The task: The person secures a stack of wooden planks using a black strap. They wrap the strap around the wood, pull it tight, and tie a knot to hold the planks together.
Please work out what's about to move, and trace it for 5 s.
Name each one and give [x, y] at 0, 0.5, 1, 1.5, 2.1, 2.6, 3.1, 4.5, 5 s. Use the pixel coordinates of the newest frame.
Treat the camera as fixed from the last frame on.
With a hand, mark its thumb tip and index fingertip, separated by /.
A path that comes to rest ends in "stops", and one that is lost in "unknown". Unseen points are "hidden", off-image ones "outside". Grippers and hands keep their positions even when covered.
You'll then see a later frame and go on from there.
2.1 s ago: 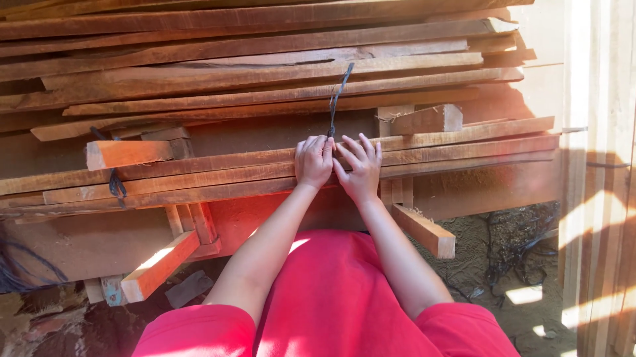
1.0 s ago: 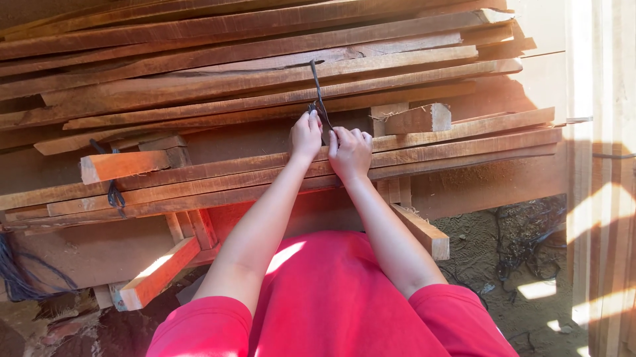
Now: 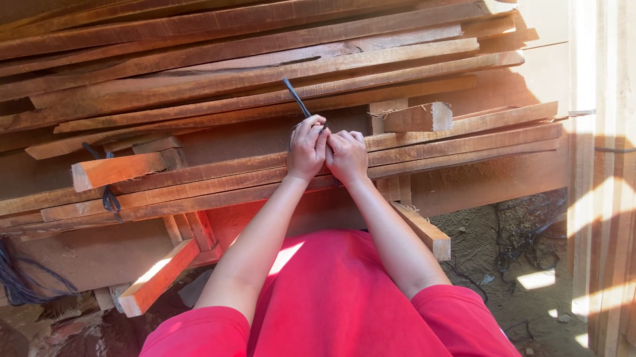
black strap: [314, 121] [323, 127] [324, 127] [326, 128] [332, 132] [338, 117] [335, 128] [331, 133] [334, 138]
left hand: [328, 129]/[326, 134] [316, 150]/[314, 141] [323, 139]/[306, 104] [322, 137]/[327, 136] [328, 146]/[326, 148] [327, 139]/[325, 144] [338, 142]/[336, 144] [332, 131]/[317, 124] [331, 141]/[331, 139]
right hand: [326, 139]/[326, 145] [325, 136]/[326, 137] [326, 135]/[327, 137] [328, 136]/[328, 137] [335, 140]/[335, 138] [338, 130]/[335, 129] [327, 93]/[319, 95] [335, 140]/[329, 145] [340, 135]/[335, 138]

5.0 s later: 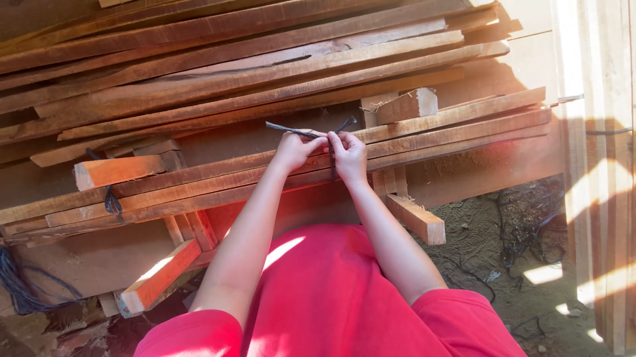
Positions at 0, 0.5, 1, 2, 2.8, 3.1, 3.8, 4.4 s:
black strap: [328, 139] [321, 138] [319, 137] [319, 140] [324, 138] [327, 137] [327, 136] [318, 127]
left hand: [324, 142]/[325, 141] [322, 144]/[322, 143] [327, 139]/[323, 143] [320, 127]/[318, 135] [325, 135]/[319, 148] [327, 130]/[320, 142] [326, 122]/[332, 132] [324, 128]/[328, 131]
right hand: [333, 136]/[329, 139] [329, 148]/[323, 140] [328, 155]/[323, 155] [319, 155]/[316, 155] [336, 146]/[329, 153] [334, 149]/[327, 154] [323, 158]/[321, 161] [319, 124]/[319, 134]

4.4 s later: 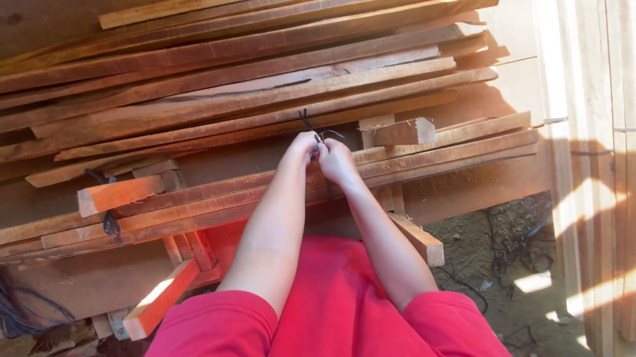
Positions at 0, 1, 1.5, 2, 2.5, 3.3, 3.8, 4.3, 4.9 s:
black strap: [318, 147] [329, 165] [330, 165] [330, 164] [332, 165] [331, 152] [329, 152] [329, 150] [327, 143]
left hand: [324, 146]/[327, 149] [325, 122]/[333, 141] [334, 168]/[325, 165] [331, 146]/[335, 155] [334, 154]/[335, 153] [324, 138]/[330, 149] [325, 137]/[332, 146] [322, 134]/[331, 143] [332, 131]/[336, 141]
right hand: [320, 146]/[319, 155] [327, 181]/[328, 187] [328, 182]/[329, 187] [330, 180]/[330, 186] [334, 180]/[332, 188] [336, 142]/[337, 149] [323, 169]/[330, 163] [331, 158]/[333, 159] [325, 158]/[327, 156]

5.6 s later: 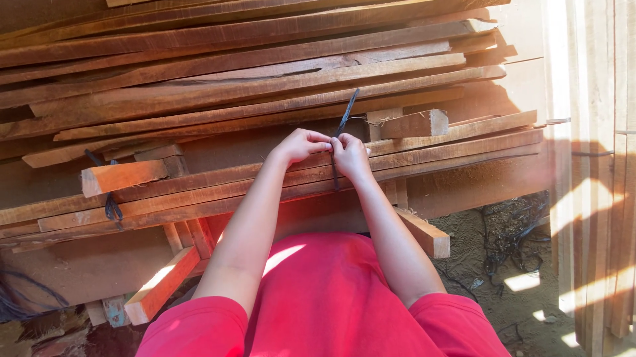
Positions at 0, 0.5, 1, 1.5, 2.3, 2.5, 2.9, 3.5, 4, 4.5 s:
black strap: [334, 142] [334, 141] [330, 146] [329, 146] [332, 148] [333, 147] [332, 149] [351, 200] stops
left hand: [331, 149]/[333, 143] [330, 146]/[330, 143] [329, 147]/[330, 144] [328, 145]/[328, 143] [330, 134]/[325, 140] [328, 134]/[323, 140] [330, 130]/[325, 137] [249, 163]/[248, 156] [252, 162]/[250, 158] [272, 215]/[264, 180]
right hand: [334, 140]/[332, 147] [332, 149]/[329, 141] [331, 150]/[332, 153] [333, 152]/[336, 150] [327, 161]/[338, 167] [330, 155]/[338, 162] [329, 159]/[336, 167] [263, 180]/[283, 164] [267, 182]/[283, 155] [289, 215]/[288, 181]

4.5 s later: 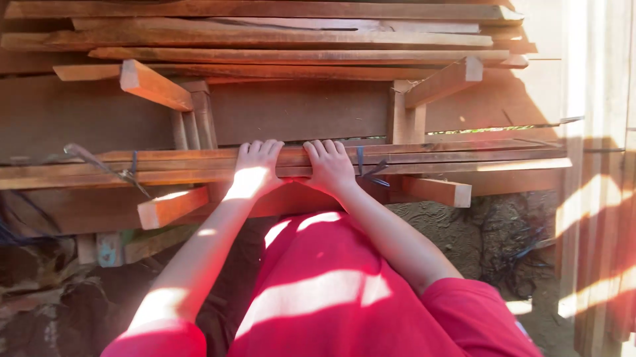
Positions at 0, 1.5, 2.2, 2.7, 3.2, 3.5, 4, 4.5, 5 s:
bundle of wooden planks: [293, 163] [280, 168] [277, 164] [278, 166] [273, 166] [271, 166] [269, 168] [279, 171] [277, 161]
left hand: [283, 181]/[281, 143] [246, 190]/[234, 155] [245, 186]/[239, 154] [245, 185]/[239, 155] [247, 174]/[256, 196] [247, 132]/[271, 168] [244, 132]/[272, 168] [246, 139]/[275, 170] [255, 172]/[262, 176]
right hand: [302, 182]/[306, 145] [313, 185]/[317, 152] [314, 182]/[315, 150] [314, 180]/[313, 149] [265, 143]/[290, 154] [264, 148]/[293, 160] [269, 147]/[291, 157] [298, 188]/[302, 160] [300, 177]/[300, 145]

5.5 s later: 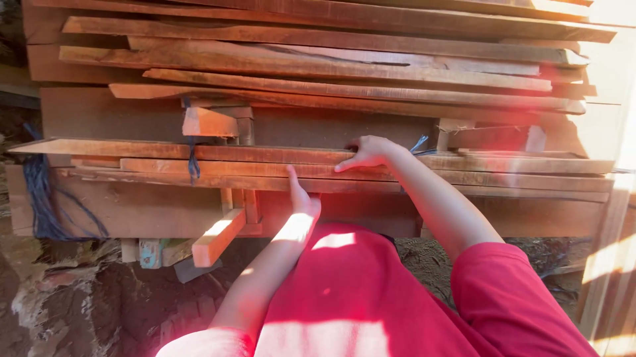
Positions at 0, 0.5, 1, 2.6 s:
left hand: [289, 159]/[299, 170] [274, 164]/[289, 184] [275, 169]/[288, 187] [254, 178]/[262, 171]
right hand: [336, 171]/[347, 155] [346, 178]/[353, 146] [371, 197]/[365, 151] [380, 184]/[393, 152]

